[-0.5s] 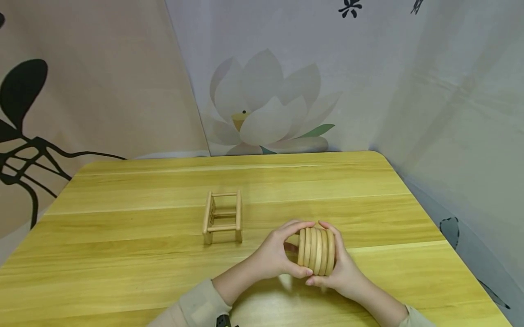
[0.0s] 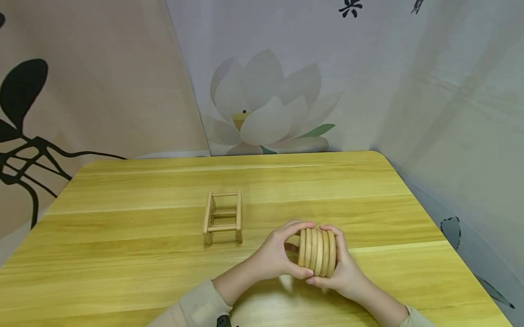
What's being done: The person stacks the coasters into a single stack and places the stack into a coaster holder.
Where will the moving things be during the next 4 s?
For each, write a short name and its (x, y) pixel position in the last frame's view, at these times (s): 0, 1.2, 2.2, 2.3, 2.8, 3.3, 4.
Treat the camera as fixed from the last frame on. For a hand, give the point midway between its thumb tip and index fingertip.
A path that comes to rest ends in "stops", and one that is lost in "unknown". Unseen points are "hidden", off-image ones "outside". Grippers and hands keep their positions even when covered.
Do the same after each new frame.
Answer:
stack of round wooden coasters: (318, 253) (313, 248) (297, 239) (294, 237) (280, 228) (266, 220) (247, 205)
left hand: (309, 248) (307, 246) (291, 237) (289, 235) (275, 226) (261, 217) (241, 201)
right hand: (309, 251) (305, 249) (290, 239) (287, 238) (274, 229) (260, 222) (241, 206)

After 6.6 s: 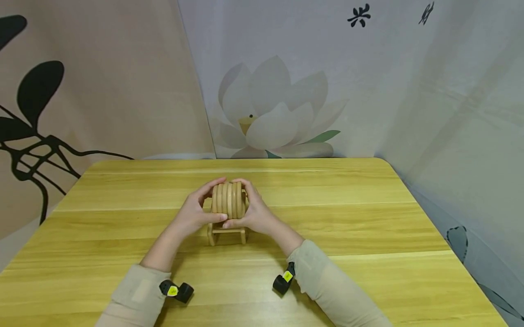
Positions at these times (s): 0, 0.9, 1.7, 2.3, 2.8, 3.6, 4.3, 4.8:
stack of round wooden coasters: (228, 201) (229, 204) (228, 209) (228, 212) stops
right hand: (223, 202) (223, 205) (223, 206) (223, 206) (225, 201) (226, 206) (233, 207) (242, 207)

